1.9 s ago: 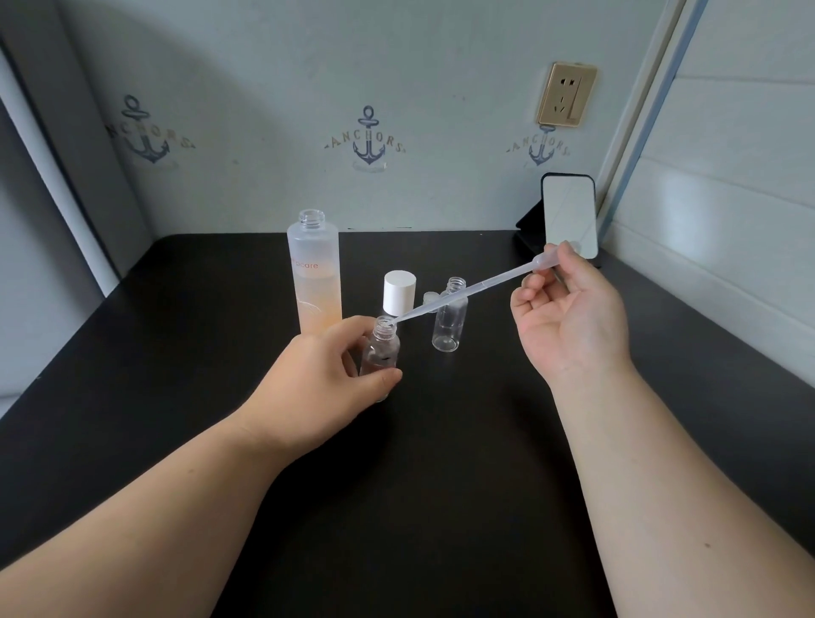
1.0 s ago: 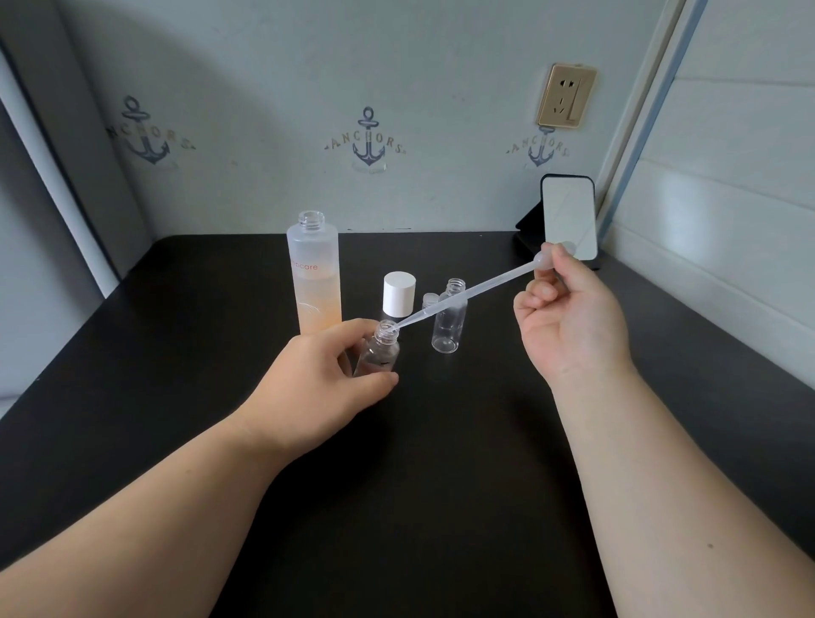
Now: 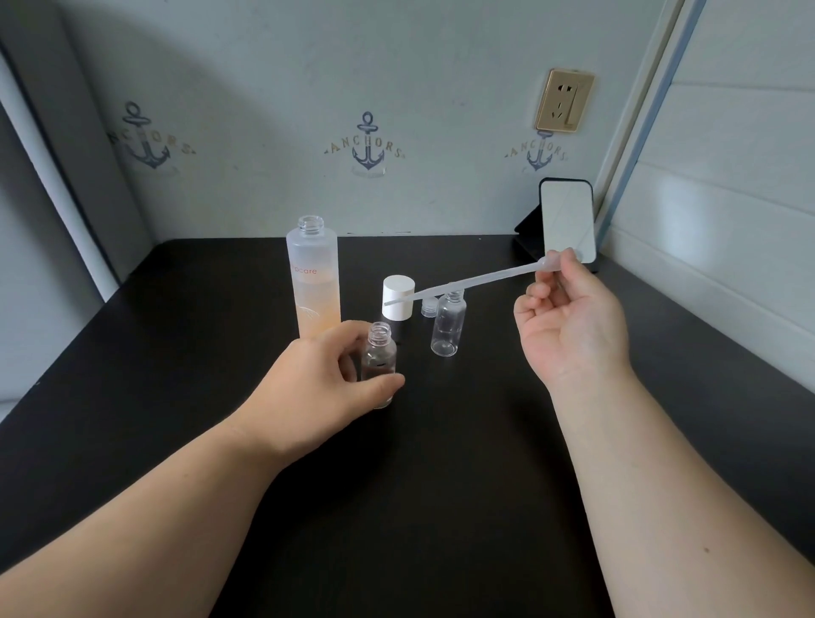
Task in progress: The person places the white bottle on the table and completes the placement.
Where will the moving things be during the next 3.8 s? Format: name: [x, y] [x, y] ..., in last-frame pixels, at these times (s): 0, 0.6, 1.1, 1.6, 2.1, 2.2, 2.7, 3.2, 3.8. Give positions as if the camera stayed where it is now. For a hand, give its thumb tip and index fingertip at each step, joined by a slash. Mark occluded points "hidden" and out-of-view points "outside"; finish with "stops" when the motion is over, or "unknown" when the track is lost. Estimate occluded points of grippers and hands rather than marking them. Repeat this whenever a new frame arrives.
tall frosted white and orange bottle: [316, 289] [316, 290] [330, 292] [337, 294] [344, 306] [351, 308] [359, 312] [351, 307] [327, 288]
plastic pipette: [481, 279] [475, 270] [474, 254] [479, 254] [477, 268] [468, 272] [439, 283] [467, 267] [485, 258]
left hand: [397, 373]/[388, 342] [339, 313]/[293, 267] [348, 321]/[340, 290] [339, 324]/[326, 279] [331, 336]/[320, 282] [334, 338]/[325, 284] [341, 340]/[333, 286] [335, 336]/[323, 285] [338, 318]/[331, 297]
right hand: [552, 255]/[542, 255] [545, 257]/[540, 259] [547, 252]/[540, 254] [548, 252]/[543, 254] [542, 254]/[548, 255] [532, 254]/[536, 255] [489, 266]/[482, 263] [531, 252]/[524, 253] [558, 254]/[553, 257]

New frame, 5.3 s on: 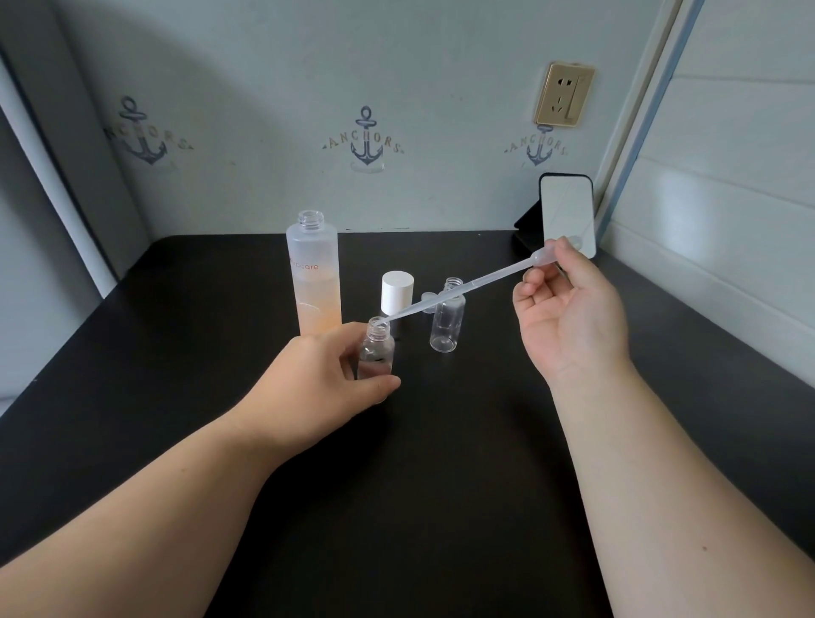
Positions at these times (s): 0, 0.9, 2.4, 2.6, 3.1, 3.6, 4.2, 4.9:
plastic pipette: [481, 282] [480, 282] [481, 288] [481, 288] [482, 292] [479, 283] [483, 262] [490, 249]
small clear bottle: [376, 357] [374, 358] [376, 362] [377, 363] [377, 363] [376, 361] [381, 351] [407, 318]
left hand: [394, 379]/[383, 356] [392, 379]/[384, 353] [396, 384]/[392, 349] [399, 384]/[395, 344] [399, 384]/[393, 344] [398, 384]/[391, 353] [400, 375]/[374, 362] [417, 331]/[393, 324]
right hand: [546, 244]/[545, 249] [543, 243]/[546, 248] [538, 251]/[539, 252] [538, 254]/[535, 250] [537, 255]/[533, 250] [544, 253]/[534, 245] [555, 259]/[557, 259] [555, 262]/[552, 260]

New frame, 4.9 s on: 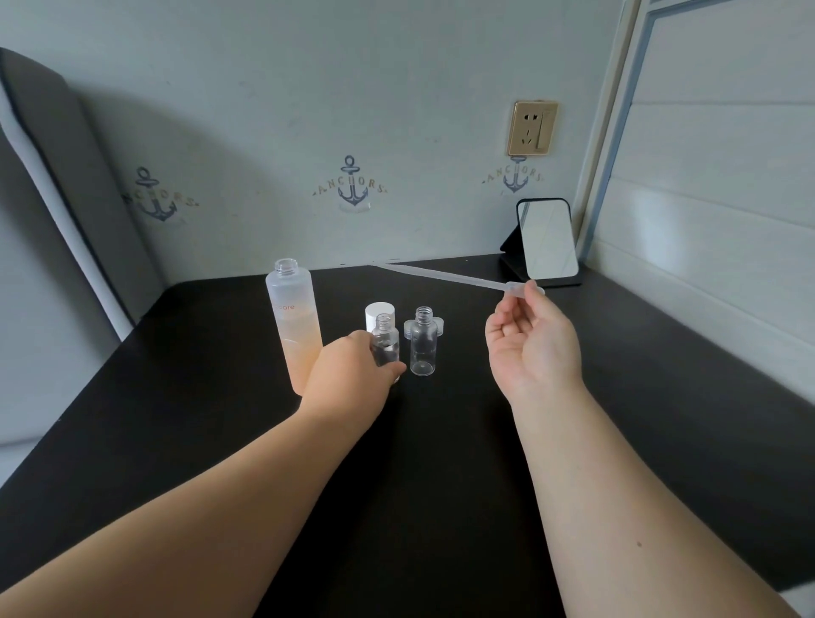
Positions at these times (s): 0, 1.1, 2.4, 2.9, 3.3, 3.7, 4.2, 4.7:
plastic pipette: [456, 278] [466, 271] [441, 287] [438, 298] [436, 300] [435, 299] [433, 275] [441, 280]
small clear bottle: [386, 345] [367, 344] stops
small clear bottle: [423, 343] [424, 343] [364, 399] stops
left hand: [396, 357]/[374, 352] [431, 352]/[405, 328] [377, 407]/[353, 394] [372, 411]/[355, 393] [307, 359]/[316, 342] [316, 345]/[266, 301] [326, 352]/[307, 323] [315, 353]/[302, 312]
right hand: [515, 286]/[513, 285] [523, 285]/[515, 283] [502, 287]/[496, 289] [490, 288]/[488, 290] [490, 290]/[483, 291] [489, 288]/[484, 291] [498, 280]/[488, 280] [508, 272]/[499, 275]

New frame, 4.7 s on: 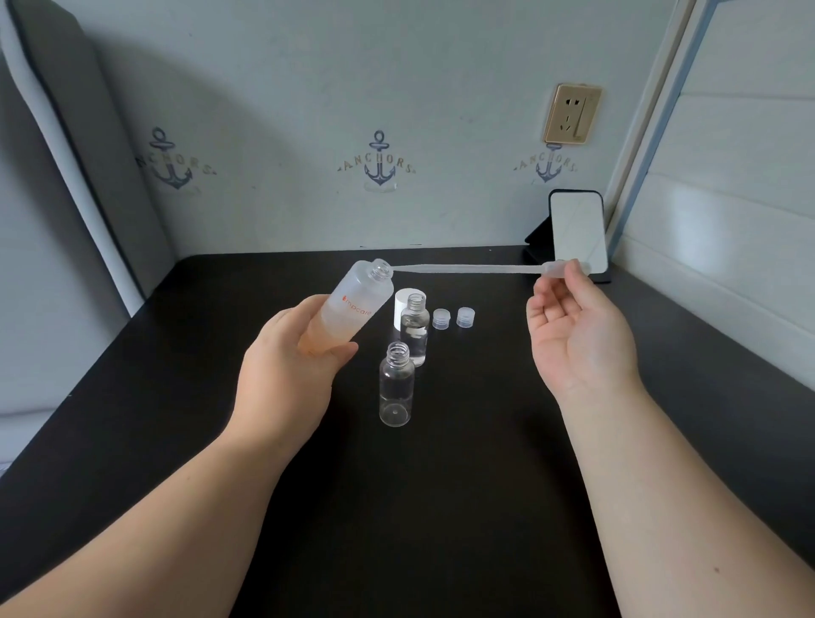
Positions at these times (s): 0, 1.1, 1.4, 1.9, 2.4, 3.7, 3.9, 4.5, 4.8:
tall frosted white and orange bottle: [346, 311] [372, 331] [372, 331] [367, 327] [354, 320] [327, 307] stops
plastic pipette: [486, 269] [454, 302] [441, 303] [465, 290] [488, 276] [496, 301] stops
left hand: [349, 339]/[340, 295] [357, 361]/[351, 309] [359, 358]/[351, 307] [354, 358]/[343, 306] [346, 346]/[330, 299] [353, 373]/[374, 339] [401, 410]/[413, 371] [398, 404]/[403, 377] [388, 407]/[404, 385]
right hand: [561, 265]/[553, 267] [504, 281]/[507, 278] [493, 285]/[486, 280] [531, 268]/[523, 265] [562, 265]/[552, 269] [559, 278]/[553, 281] stops

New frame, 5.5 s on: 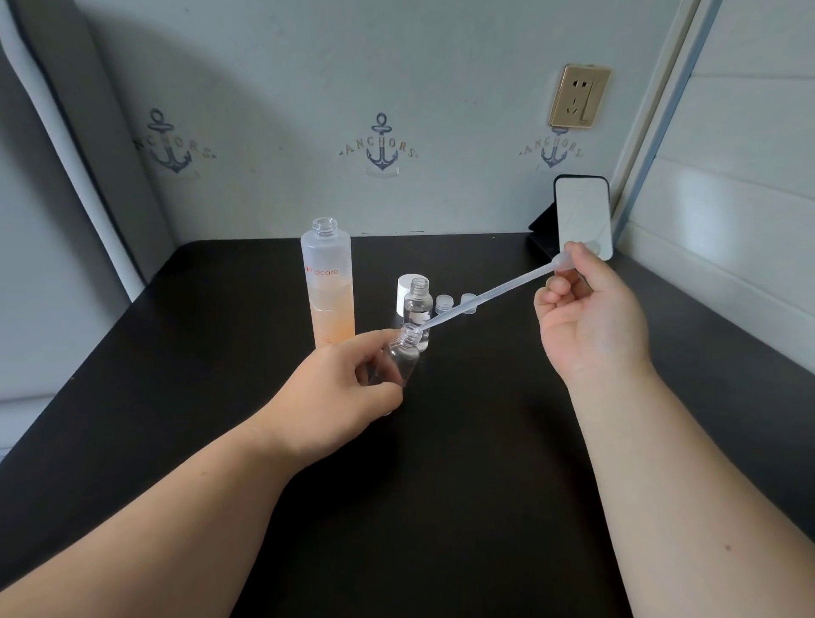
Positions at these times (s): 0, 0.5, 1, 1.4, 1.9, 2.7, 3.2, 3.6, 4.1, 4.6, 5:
tall frosted white and orange bottle: [330, 291] [330, 291] [330, 291] [330, 291] [330, 291] [339, 294] [355, 297] [366, 309] [376, 315] [372, 313] [364, 310]
plastic pipette: [502, 289] [502, 289] [502, 290] [500, 282] [500, 281] [480, 264] [495, 255] [486, 269] [448, 289] [460, 279] [482, 267]
left hand: [391, 393]/[408, 372] [406, 385]/[404, 353] [415, 388]/[415, 344] [414, 390]/[400, 360] [324, 308]/[340, 305] [358, 322]/[340, 298] [352, 330]/[345, 292] [348, 342]/[342, 293] [358, 346]/[352, 292] [354, 344]/[346, 292] [349, 341]/[336, 291]
right hand: [562, 248]/[567, 251] [562, 249]/[569, 253] [560, 251]/[564, 252] [567, 258]/[565, 257] [571, 259]/[562, 258] [550, 257]/[543, 261] [567, 251]/[563, 255] [549, 255]/[551, 254] [496, 270]/[493, 264] [516, 256]/[509, 257] [549, 247]/[538, 251]

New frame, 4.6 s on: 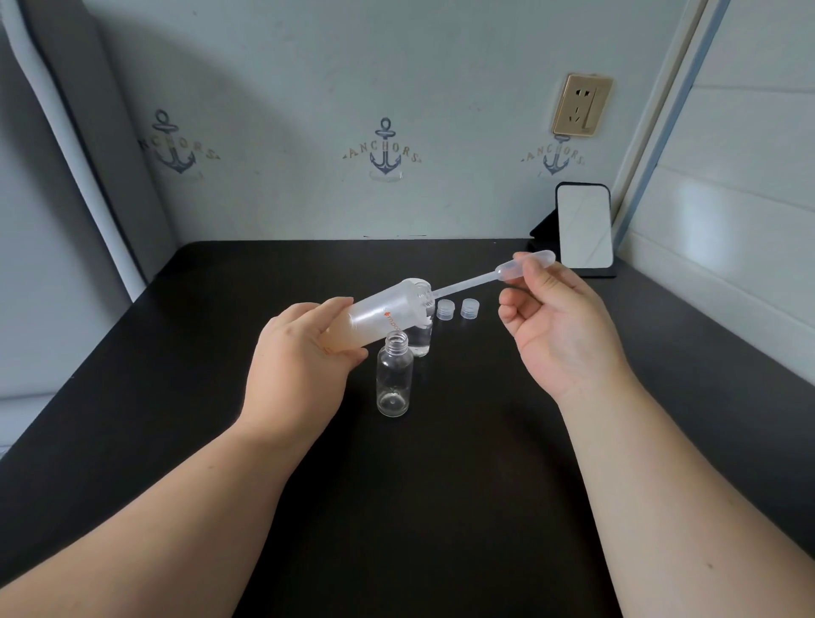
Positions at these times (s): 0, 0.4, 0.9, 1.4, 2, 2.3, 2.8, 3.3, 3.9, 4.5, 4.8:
tall frosted white and orange bottle: [374, 317] [366, 314] [355, 305] [340, 295] stops
plastic pipette: [462, 285] [484, 274] [496, 264] [496, 270] [496, 297] stops
left hand: [356, 348]/[348, 296] [351, 345]/[339, 295] [345, 334]/[333, 295] [352, 322]/[330, 295] [339, 332]/[314, 287] [335, 335]/[349, 320] [419, 398]/[399, 343] [404, 391]/[410, 345] [403, 390]/[401, 334] [408, 389]/[420, 347] [408, 390]/[413, 353]
right hand: [519, 264]/[512, 264] [552, 255]/[541, 259] [569, 257]/[554, 262] [570, 263]/[564, 262] [563, 265]/[556, 269] [559, 266]/[552, 272] [563, 263]/[553, 268] [566, 262]/[562, 264] stops

